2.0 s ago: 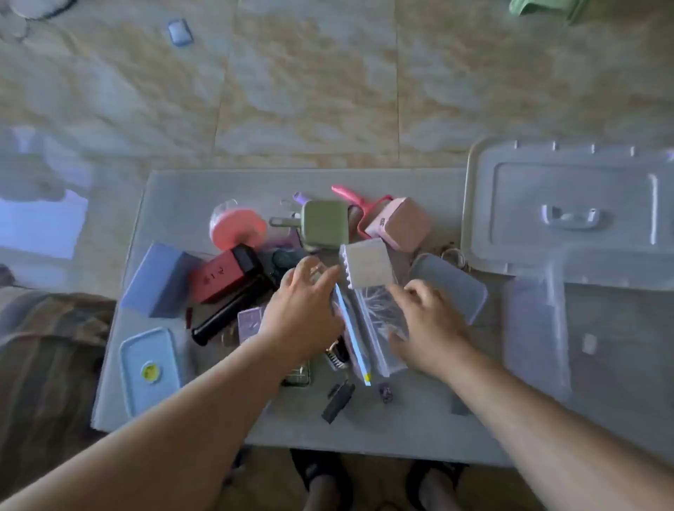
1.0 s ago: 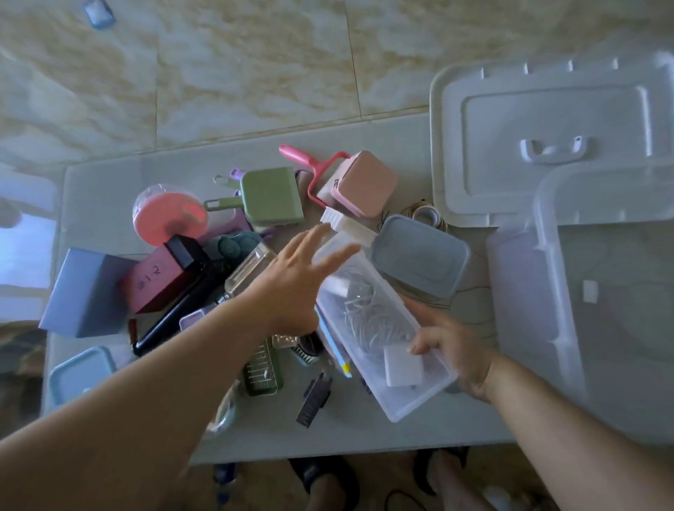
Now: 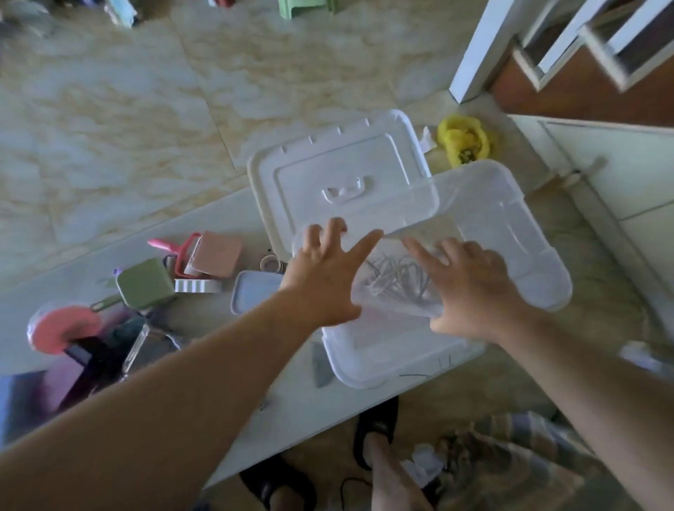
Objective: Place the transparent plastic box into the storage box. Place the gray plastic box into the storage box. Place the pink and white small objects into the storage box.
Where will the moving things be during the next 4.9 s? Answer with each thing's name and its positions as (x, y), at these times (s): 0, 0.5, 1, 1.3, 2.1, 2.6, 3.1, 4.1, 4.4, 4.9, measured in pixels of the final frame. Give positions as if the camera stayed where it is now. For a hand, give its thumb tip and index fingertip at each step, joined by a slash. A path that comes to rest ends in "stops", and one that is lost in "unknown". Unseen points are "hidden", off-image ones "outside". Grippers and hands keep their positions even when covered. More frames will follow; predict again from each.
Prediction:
transparent plastic box with white chargers: (398, 280) (388, 316) (390, 323) stops
gray-lidded plastic box: (256, 292) (256, 292) (256, 292) (256, 292) (184, 318) (326, 240) (387, 268) (365, 285) stops
left hand: (356, 311)/(376, 230) (355, 340)/(362, 289) (305, 267)/(312, 244) (203, 335)/(208, 298) (157, 295)/(178, 288) (273, 217)/(290, 209) (374, 299)/(369, 238) (286, 265)/(298, 246) (171, 301)/(171, 270) (188, 308)/(188, 267)
right hand: (432, 323)/(407, 236) (418, 335)/(379, 282) (342, 271)/(335, 233) (236, 303)/(219, 266) (195, 352)/(203, 281) (343, 265)/(355, 209) (413, 293)/(398, 233) (344, 243)/(335, 218) (213, 264)/(191, 233) (216, 284)/(199, 248)

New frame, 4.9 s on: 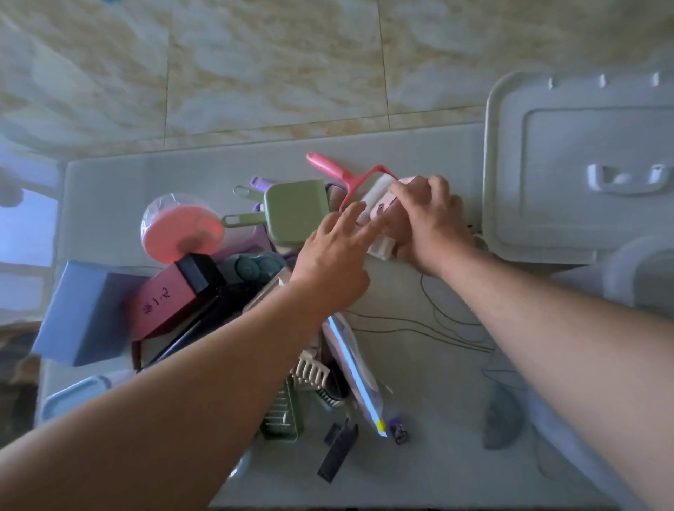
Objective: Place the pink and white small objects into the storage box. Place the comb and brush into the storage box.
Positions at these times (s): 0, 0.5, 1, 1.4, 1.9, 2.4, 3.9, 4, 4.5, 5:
pink square case: (402, 209) (424, 276) outside outside outside outside stops
white lattice holder: (381, 247) (372, 252) (664, 241) outside outside outside outside stops
zip pouch with combs: (355, 371) (355, 371) (355, 371) (355, 371) (355, 371) (355, 371) (355, 371) (355, 371) (338, 341) (363, 329)
left hand: (356, 271)/(380, 212) (372, 266)/(361, 238) outside/(643, 215) outside outside outside outside (543, 304)/(562, 242) (288, 397)/(300, 336) (312, 377)/(317, 342)
right hand: (394, 249)/(393, 190) (412, 312)/(425, 236) outside outside outside outside outside outside (333, 382)/(348, 330) (365, 373)/(375, 352)

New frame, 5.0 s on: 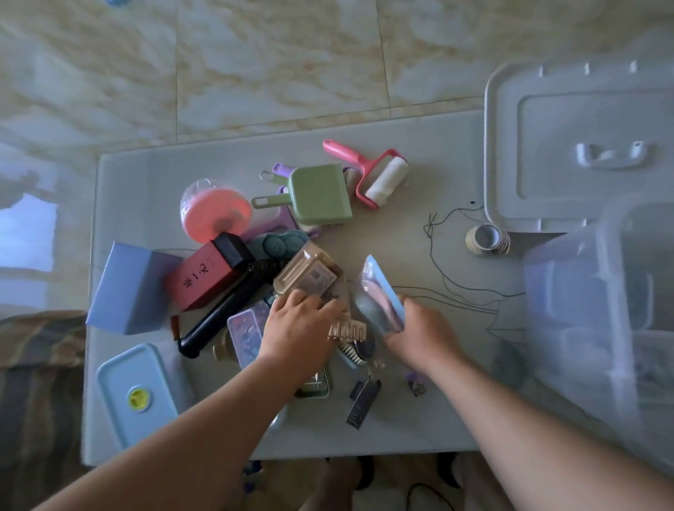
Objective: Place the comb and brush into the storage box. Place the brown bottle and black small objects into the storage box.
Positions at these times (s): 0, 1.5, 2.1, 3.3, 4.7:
zip pouch with combs: (380, 296) outside outside stops
beige hair claw clip: (347, 331) outside outside (584, 254) (584, 254)
brown bottle with black cap: (307, 273) (307, 273) (307, 273) (307, 273) (375, 263)
left hand: (340, 335)/(343, 305) outside (673, 306)/(661, 267) outside (339, 301)/(311, 255)
right hand: (386, 331)/(393, 314) outside outside outside/(665, 219) (395, 284)/(389, 250)

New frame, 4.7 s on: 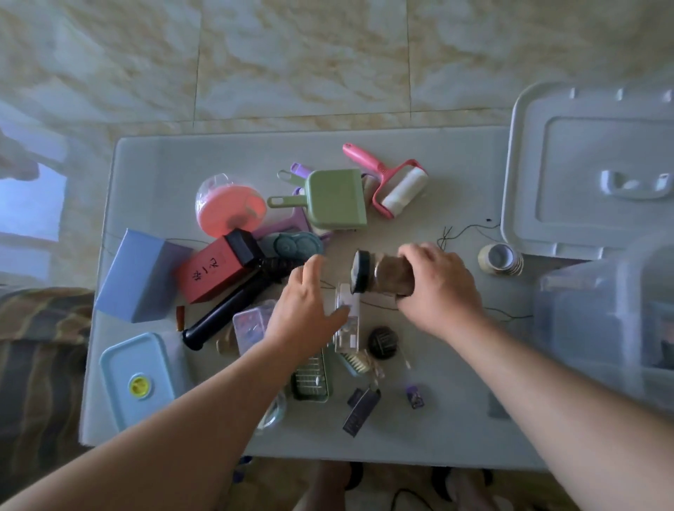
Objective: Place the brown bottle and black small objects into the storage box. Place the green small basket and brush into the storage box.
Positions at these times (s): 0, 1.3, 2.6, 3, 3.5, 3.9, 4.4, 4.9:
brown bottle with black cap: (386, 274) outside outside stops
slim clear plastic case: (347, 317) outside outside (629, 288) (617, 287) (607, 288) stops
blue-handled scrub brush: (354, 362) (354, 362) (354, 362) (354, 362) (354, 362) (354, 362) (351, 353) (352, 340)
small green basket: (310, 376) (310, 376) (310, 376) (310, 376) (310, 376) (310, 376) (318, 366) (327, 358)
left hand: (348, 309)/(324, 260) outside outside (651, 379)/(645, 330) (642, 386)/(642, 337) outside (335, 388)/(316, 323) (334, 392)/(328, 315)
right hand: (405, 297)/(402, 262) outside outside outside outside outside (355, 379)/(358, 333) (356, 362)/(347, 325)

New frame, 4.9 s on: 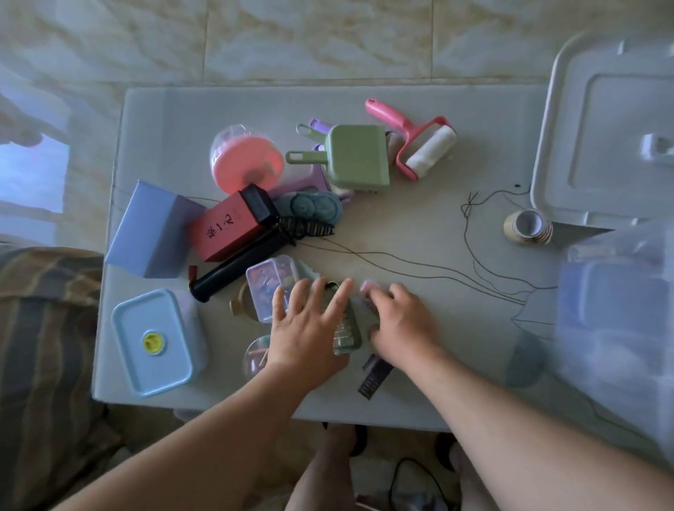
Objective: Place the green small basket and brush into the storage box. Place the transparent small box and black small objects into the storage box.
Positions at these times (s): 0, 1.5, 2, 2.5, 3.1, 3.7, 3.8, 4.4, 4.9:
blue-handled scrub brush: (369, 306) outside (661, 253) outside stops
small green basket: (343, 321) outside outside outside (667, 306) outside stops
small clear box with colorful items: (272, 286) (272, 286) (272, 286) (272, 286) (272, 286) (272, 286) (272, 286) (290, 278) (306, 276)
left hand: (350, 354)/(348, 275) outside outside outside outside/(659, 322) (451, 308)/(459, 255) (375, 324)/(380, 277) (316, 288)/(264, 246) (319, 299)/(292, 252)
right hand: (374, 326)/(365, 289) outside outside outside outside (664, 280)/(661, 238) (553, 292)/(543, 254) (371, 303)/(364, 287) (379, 300)/(370, 284)

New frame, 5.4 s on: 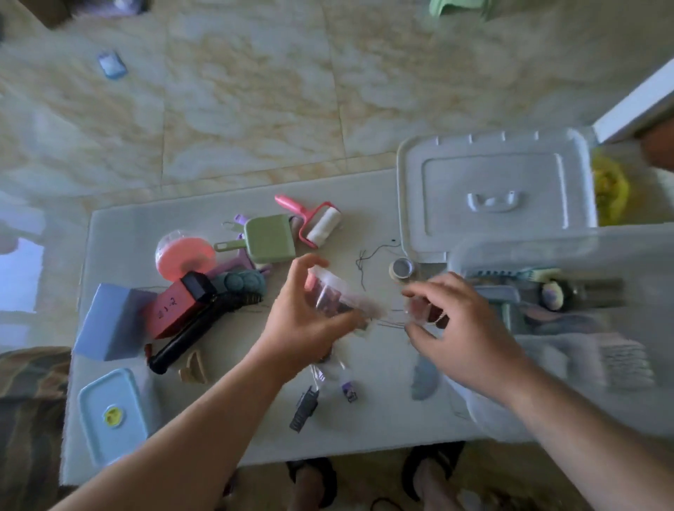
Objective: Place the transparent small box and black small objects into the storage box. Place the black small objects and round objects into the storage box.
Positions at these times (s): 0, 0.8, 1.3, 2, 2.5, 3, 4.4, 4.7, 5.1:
small clear box with colorful items: (337, 296) (528, 302) (510, 314) (505, 315) (505, 315) (505, 315) hidden hidden hidden
small pink container: (420, 309) (650, 338) (608, 323) hidden hidden hidden hidden hidden hidden
round black needle case: (329, 345) (329, 345) (329, 345) (329, 345) (329, 345) (320, 348) (295, 326) stops
white cotton swabs: (275, 362) (275, 362) (275, 362) (275, 362) (275, 362) (275, 362) (300, 351) stops
single white cotton swab: (329, 357) (329, 357) (329, 357) (329, 357) (329, 357) (329, 357) (329, 357) (329, 357) (331, 340)
left hand: (359, 323)/(332, 272) (507, 325)/(517, 273) (504, 348)/(490, 279) (504, 338)/(499, 285) (447, 293)/(441, 262) (259, 383)/(254, 352) (277, 362)/(285, 352) (275, 359)/(280, 357) (275, 355)/(277, 354)
right hand: (412, 329)/(404, 297) (641, 339)/(637, 325) (612, 318)/(598, 310) (547, 308)/(545, 290) (507, 298)/(509, 258) (334, 362)/(323, 338) (313, 358)/(343, 332) (308, 361)/(336, 345) (338, 351)/(328, 342)

